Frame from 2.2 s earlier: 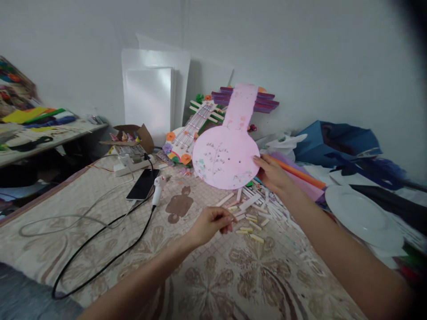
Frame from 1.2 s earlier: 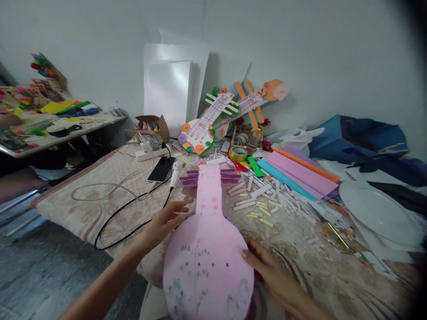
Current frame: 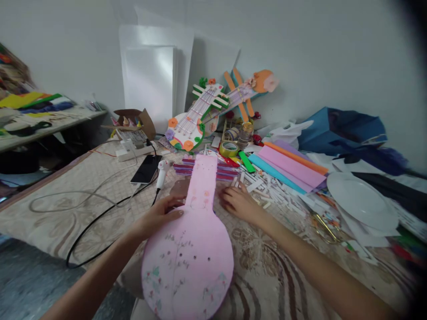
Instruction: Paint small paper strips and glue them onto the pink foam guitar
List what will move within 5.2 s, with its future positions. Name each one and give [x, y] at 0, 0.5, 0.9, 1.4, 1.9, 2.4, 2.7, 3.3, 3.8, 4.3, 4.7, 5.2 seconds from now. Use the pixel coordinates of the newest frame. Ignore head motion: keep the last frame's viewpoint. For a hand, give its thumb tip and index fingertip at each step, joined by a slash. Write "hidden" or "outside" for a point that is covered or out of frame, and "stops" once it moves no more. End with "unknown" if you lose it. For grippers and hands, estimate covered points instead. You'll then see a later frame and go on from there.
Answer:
pink foam guitar: [192, 240] [195, 237] [196, 229] stops
white hot glue gun: [162, 172] [162, 172] [162, 172] [162, 172] [170, 166] [183, 169] [185, 169] [185, 163] [183, 163] [178, 164] [178, 166] [174, 167]
left hand: [184, 212]/[187, 200] [191, 211]/[194, 203] [186, 203]/[188, 201] [159, 185]/[158, 183] [165, 183]/[160, 180] [184, 191]/[178, 188] [186, 190]/[184, 186] [190, 180]/[188, 178] [188, 180]/[187, 178] [184, 179]/[183, 178] [182, 182]/[181, 180] [178, 182]/[176, 178]
right hand: [225, 204]/[220, 201] [244, 196]/[238, 192] [250, 177]/[244, 175] [234, 187]/[231, 187] [203, 197]/[199, 200] [204, 211]/[198, 194] [268, 188]/[263, 185] [254, 194]/[254, 192] [252, 194]/[250, 190] [254, 190]/[255, 185] [252, 184]/[248, 184] [253, 192]/[249, 191]

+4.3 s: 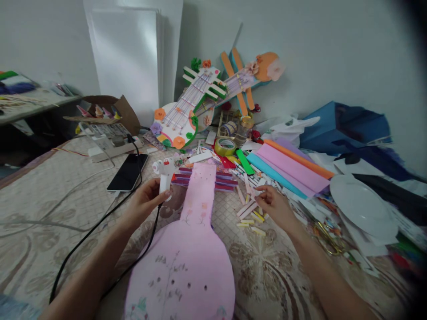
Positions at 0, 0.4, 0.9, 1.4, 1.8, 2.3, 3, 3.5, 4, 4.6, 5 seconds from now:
white hot glue gun: [165, 170] [165, 172] [161, 173] [158, 177] [159, 179] [157, 178] [154, 176] [142, 168] [146, 170] [148, 173] [146, 176]
pale pink paper strip: hidden hidden hidden [248, 196] [246, 195] [206, 189] [203, 189] [201, 187] [199, 188] [201, 188] [201, 183]
left hand: [173, 192]/[171, 187] [170, 194]/[169, 189] [166, 194]/[164, 187] [162, 197]/[161, 190] [162, 200]/[162, 193] [160, 199]/[159, 193] [155, 198]/[158, 192] [148, 185]/[149, 179] [150, 181]/[153, 180] [151, 182]/[155, 182] [149, 184]/[153, 184]
right hand: [255, 198]/[255, 192] [254, 194]/[248, 191] [254, 202]/[249, 200] [261, 200]/[257, 201] [254, 199]/[252, 199] [215, 191]/[213, 193] [217, 182]/[214, 182] [209, 185]/[208, 184] [205, 183]/[202, 185] [205, 189]/[205, 190] [207, 181]/[206, 181]

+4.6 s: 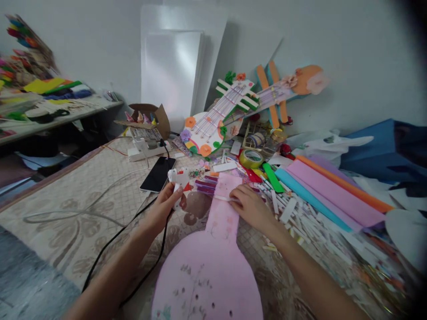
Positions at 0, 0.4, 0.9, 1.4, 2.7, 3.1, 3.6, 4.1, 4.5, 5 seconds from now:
pale pink paper strip: [225, 199] [226, 194] [227, 194] [229, 196] [267, 271] stops
pale pink paper strip: hidden hidden hidden hidden hidden hidden hidden hidden [304, 217] [273, 207]
left hand: [184, 189]/[186, 188] [182, 190]/[184, 189] [183, 191]/[184, 188] [184, 192]/[184, 190] [191, 197]/[186, 193] [191, 195]/[186, 194] [192, 197]/[186, 193] [192, 196]/[186, 193] [191, 196]/[186, 193] [186, 195]/[183, 191]
right hand: [232, 201]/[231, 202] [234, 193]/[233, 194] [236, 195]/[232, 194] [245, 208]/[240, 205] [309, 253]/[302, 247] [305, 225]/[296, 220] [298, 216]/[294, 219] [291, 217]/[294, 217] [302, 210]/[298, 214] [276, 210]/[273, 213]

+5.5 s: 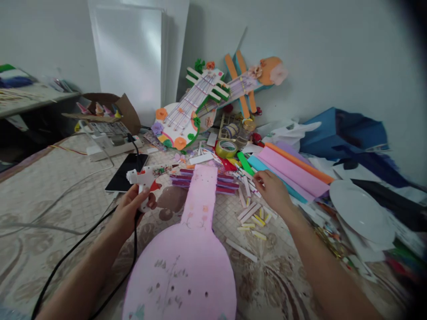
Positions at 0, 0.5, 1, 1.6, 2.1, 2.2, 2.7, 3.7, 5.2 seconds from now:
pale pink paper strip: [246, 174] [256, 184] [256, 188] [253, 190] [228, 218] [225, 219] [234, 233] stops
right hand: [255, 182]/[254, 182] [262, 188]/[263, 185] [262, 193]/[263, 188] [263, 196]/[262, 197] [237, 226]/[232, 224] [236, 226]/[232, 227] [259, 237]/[254, 238] [266, 240]/[262, 239] [252, 252]/[246, 248]

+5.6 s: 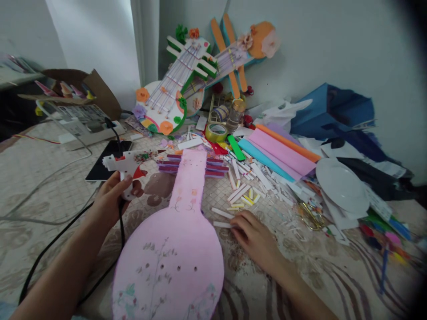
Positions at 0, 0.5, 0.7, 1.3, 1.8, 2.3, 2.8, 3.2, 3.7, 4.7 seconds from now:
white hot glue gun: [126, 165] [124, 165] [122, 165] [121, 169] [148, 180] [162, 193] [165, 196] [166, 192] [165, 176] [166, 171]
pale pink paper strip: [225, 225] [239, 207] [224, 192] [186, 168] [192, 171] stops
left hand: [135, 178]/[136, 173] [133, 178]/[134, 173] [125, 175]/[132, 178] [117, 179]/[141, 183] [135, 193]/[151, 198] [153, 207]/[156, 208] [155, 212]/[158, 212] [155, 208]/[158, 209] [156, 190]/[153, 199] [156, 187]/[153, 197]
right hand: [235, 229]/[229, 228] [241, 212]/[236, 209] [228, 197]/[223, 194] [196, 171]/[192, 170] [199, 176]/[195, 172] [199, 177]/[196, 173] [200, 177]/[197, 173] stops

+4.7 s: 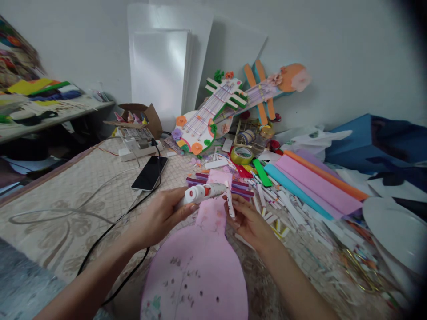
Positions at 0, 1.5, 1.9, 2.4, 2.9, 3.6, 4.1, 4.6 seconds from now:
white hot glue gun: [204, 192] [208, 209] [203, 191] [203, 186] [204, 199] [206, 219] [205, 224] [181, 182]
pale pink paper strip: [230, 199] [230, 198] [230, 200] [229, 200] [230, 200] [229, 199] [230, 198] [244, 190]
left hand: [196, 206]/[189, 214] [201, 220]/[196, 222] [196, 204]/[189, 210] [198, 200]/[187, 209] [198, 213]/[193, 216] [199, 233]/[198, 229] [198, 237]/[198, 233] [175, 196]/[177, 205]
right hand: [230, 202]/[228, 199] [231, 202]/[229, 199] [231, 203]/[228, 197] [231, 203]/[228, 198] [231, 202]/[229, 199] [231, 203]/[227, 198] [231, 202]/[227, 197] [244, 194]/[240, 191]

